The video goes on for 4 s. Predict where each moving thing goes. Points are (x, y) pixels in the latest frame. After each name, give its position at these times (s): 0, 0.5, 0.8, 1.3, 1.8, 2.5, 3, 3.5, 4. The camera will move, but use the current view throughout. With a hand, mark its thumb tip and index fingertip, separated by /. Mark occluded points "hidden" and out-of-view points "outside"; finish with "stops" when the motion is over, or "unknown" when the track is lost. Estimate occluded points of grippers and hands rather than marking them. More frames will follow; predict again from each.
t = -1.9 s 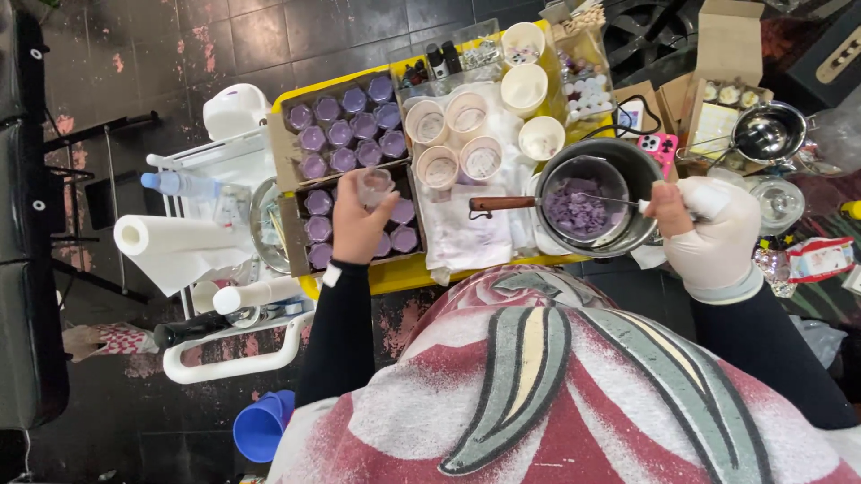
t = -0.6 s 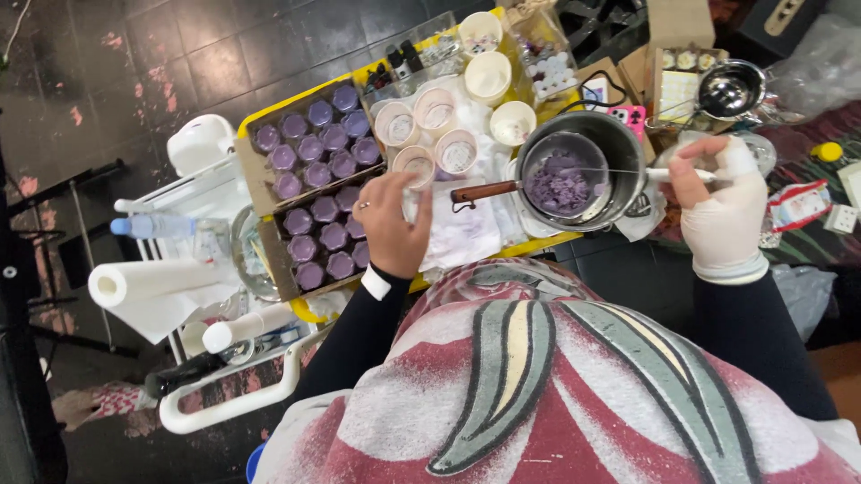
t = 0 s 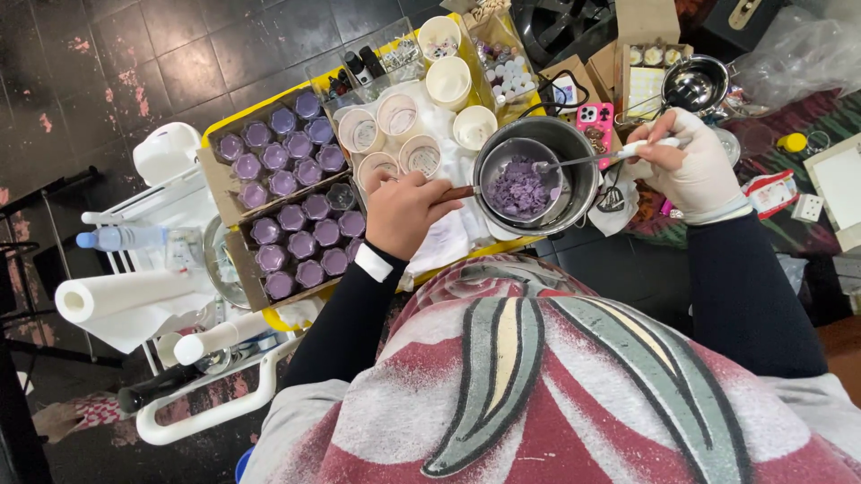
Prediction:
white-handled metal spatula: (605, 156) (603, 149) (604, 148) (610, 146) (617, 145) (600, 143) (578, 144) (571, 136) (565, 139)
small steel saucepan with wooden handle and purple wax: (519, 181) (506, 187) (506, 186) (505, 187) (505, 186) (501, 188) (498, 186) stops
left hand: (460, 203)/(447, 193) (446, 208)/(435, 201) (443, 208)/(435, 199) (444, 209)/(434, 200) (445, 209)/(435, 200) (445, 209)/(434, 200) (442, 207)/(434, 196) stops
right hand: (642, 147)/(655, 144) (638, 136)/(648, 130) (638, 134)/(647, 126) (643, 134)/(651, 126) (656, 131)/(662, 132) (636, 104)/(630, 118) (612, 118)/(599, 128) (587, 106)/(583, 126) (563, 116)/(576, 120)

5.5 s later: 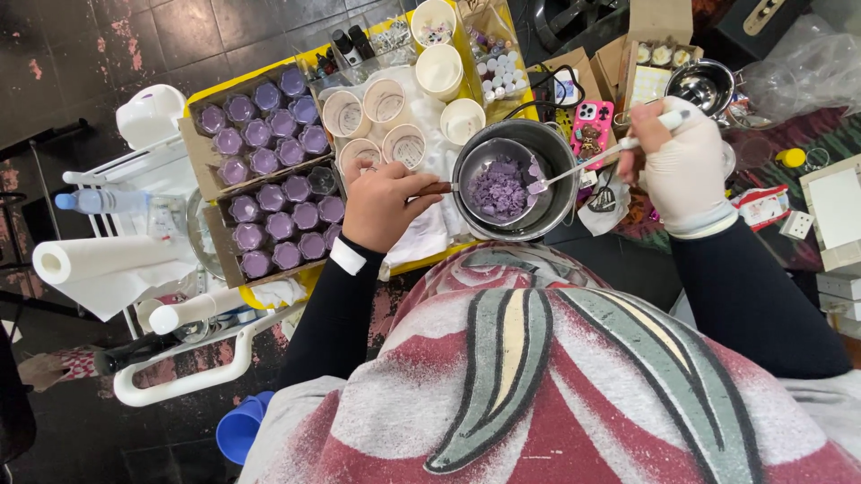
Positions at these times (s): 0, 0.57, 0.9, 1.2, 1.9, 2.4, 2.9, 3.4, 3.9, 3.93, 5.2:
white-handled metal spatula: (608, 152) (610, 151) (617, 146) (612, 140) (599, 168) (605, 132) (600, 142) (584, 149) (595, 201) (597, 207) (563, 203)
right hand: (638, 107)/(635, 130) (638, 100)/(637, 125) (647, 94)/(645, 115) (658, 108)/(649, 128) (617, 143)/(616, 160) (653, 132)/(640, 140) (651, 137)/(632, 145) (614, 150)/(611, 153) (631, 212)/(623, 212) (628, 217)/(621, 216) (557, 214)/(571, 211)

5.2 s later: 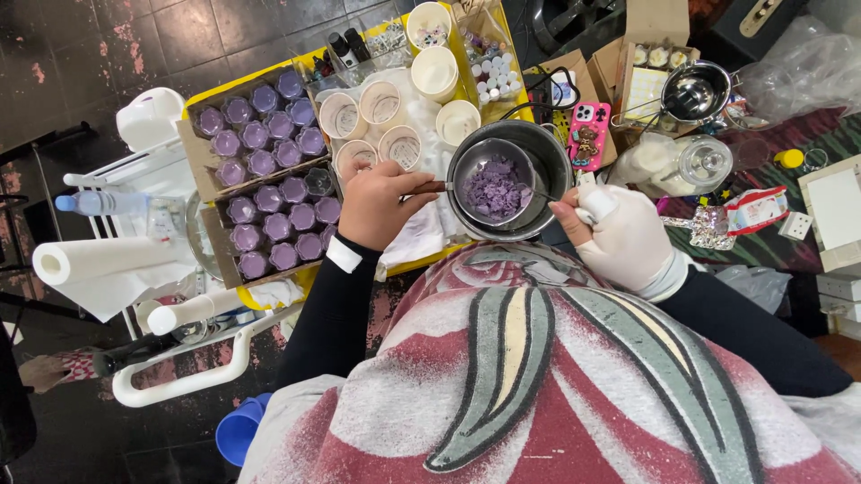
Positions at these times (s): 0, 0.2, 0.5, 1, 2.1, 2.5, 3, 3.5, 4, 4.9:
white-handled metal spatula: (560, 200) (558, 197) (557, 210) (550, 189) (557, 216) (555, 213) (570, 172) (554, 184) (550, 186) (573, 157)
left hand: (436, 193)/(431, 184) (436, 193)/(432, 182) (437, 194)/(430, 182) (439, 194)/(434, 183) (434, 195)/(429, 183) (435, 195)/(428, 182) (437, 195)/(427, 163) (531, 189)/(535, 179) (536, 195)/(540, 189) (352, 237)/(326, 229)
right hand: (554, 211)/(568, 208) (562, 205)/(574, 204) (560, 214)/(573, 215) (563, 204)/(570, 202) (572, 248)/(567, 238) (567, 242)/(566, 236) (600, 180)/(609, 180) (557, 204)/(581, 182) (558, 197)/(563, 188) (610, 128)/(598, 157)

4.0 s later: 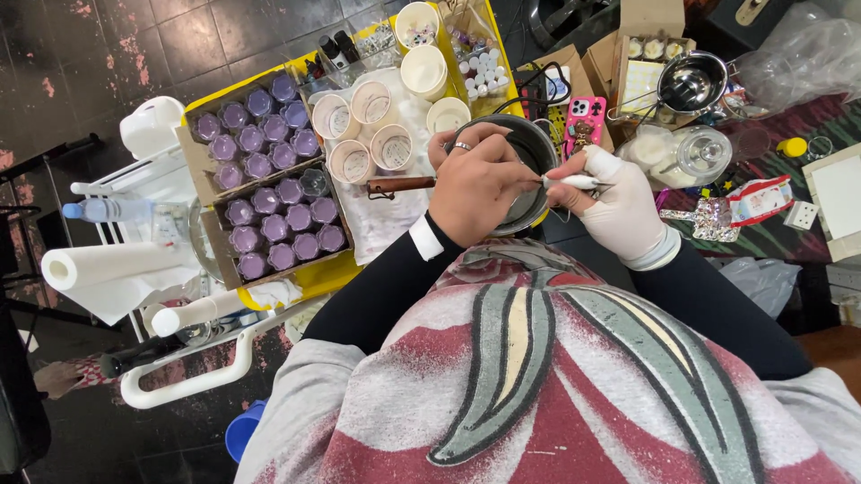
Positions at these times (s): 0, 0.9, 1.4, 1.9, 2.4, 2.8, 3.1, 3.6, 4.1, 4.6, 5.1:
white-handled metal spatula: (542, 180) (565, 150) (575, 146) (574, 154) (591, 155) (591, 164) (605, 165) (564, 171) stops
hexagonal jar of purple wax: (324, 211) (324, 211) (324, 211) (311, 207) (401, 213) (473, 173) (461, 163) (469, 159) (476, 161) stops
left hand: (528, 190)/(532, 183) (350, 239)/(323, 232) (351, 203)/(320, 192) (346, 212)/(309, 199) (400, 221)/(391, 184) (429, 159)/(470, 135) (415, 152)/(465, 135) (442, 155)/(469, 136) (455, 159)/(482, 139) stops
right hand: (550, 191)/(556, 182) (600, 120)/(589, 149) (616, 121)/(606, 152) (612, 130)/(600, 148) (640, 143)/(632, 149) (640, 150)/(625, 157) (656, 142)/(642, 155) (606, 127)/(596, 151) (596, 124)/(589, 147) (601, 120)/(591, 144) (604, 125)/(595, 151)

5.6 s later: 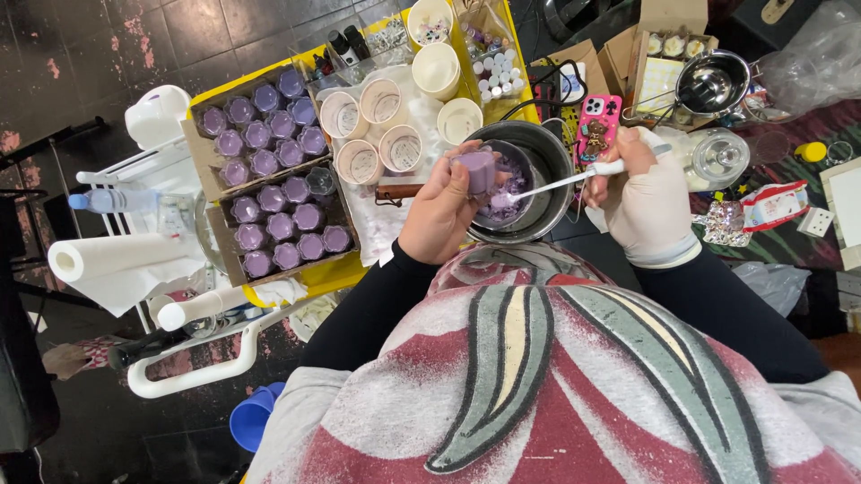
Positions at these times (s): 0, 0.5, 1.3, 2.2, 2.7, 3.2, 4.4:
white-handled metal spatula: (579, 176) (576, 174) (576, 175) (585, 165) (585, 168) (587, 170) (595, 154)
hexagonal jar of purple wax: (474, 172) (473, 173) (472, 177) (481, 185) (482, 184) (484, 184) (490, 190)
left hand: (455, 164)/(479, 144) (458, 170)/(475, 149) (458, 173)/(475, 150) (468, 178)/(486, 158) (469, 178)/(487, 154) (474, 180)/(489, 155) (477, 185)/(492, 164)
right hand: (629, 131)/(618, 156) (626, 130)/(616, 152) (623, 128)/(612, 155) (631, 116)/(620, 144) (631, 119)/(619, 148) (632, 122)/(623, 151) (650, 106)/(638, 137)

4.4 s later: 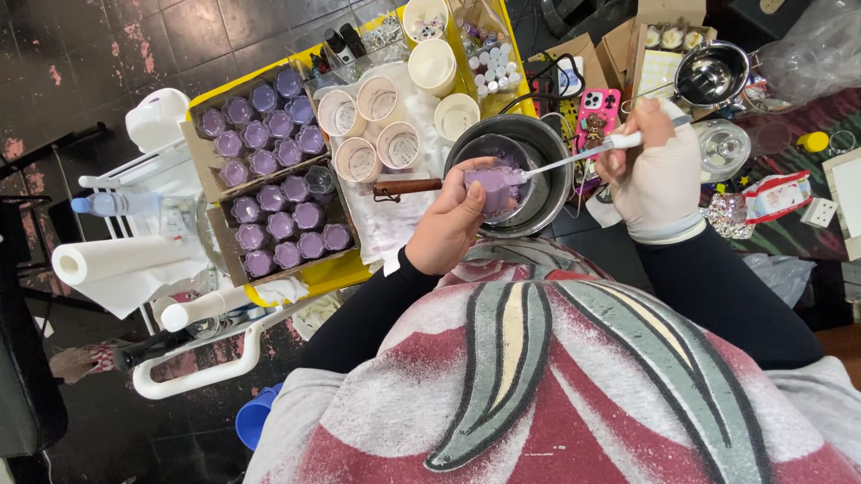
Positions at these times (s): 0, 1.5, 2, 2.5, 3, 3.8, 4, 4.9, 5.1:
white-handled metal spatula: (595, 151) (589, 154) (564, 190) (556, 212) (555, 206) (581, 175) (575, 173) stops
hexagonal jar of purple wax: (490, 188) (489, 186) (420, 163) (434, 168) (431, 177) (450, 171) (461, 174) (482, 179) (481, 179)
left hand: (476, 183)/(492, 162) (467, 178)/(488, 161) (397, 164)/(409, 136) (410, 165)/(428, 142) (423, 175)/(434, 146) (411, 147)/(465, 147) (422, 150)/(479, 151) (453, 162)/(491, 156) (450, 161)/(488, 155)
right hand: (649, 101)/(637, 133) (637, 105)/(631, 132) (569, 228)/(573, 212) (567, 242)/(567, 232) (588, 244)/(566, 234) (644, 127)/(625, 167) (631, 123)/(618, 157) (626, 112)/(613, 151) (627, 116)/(617, 155)

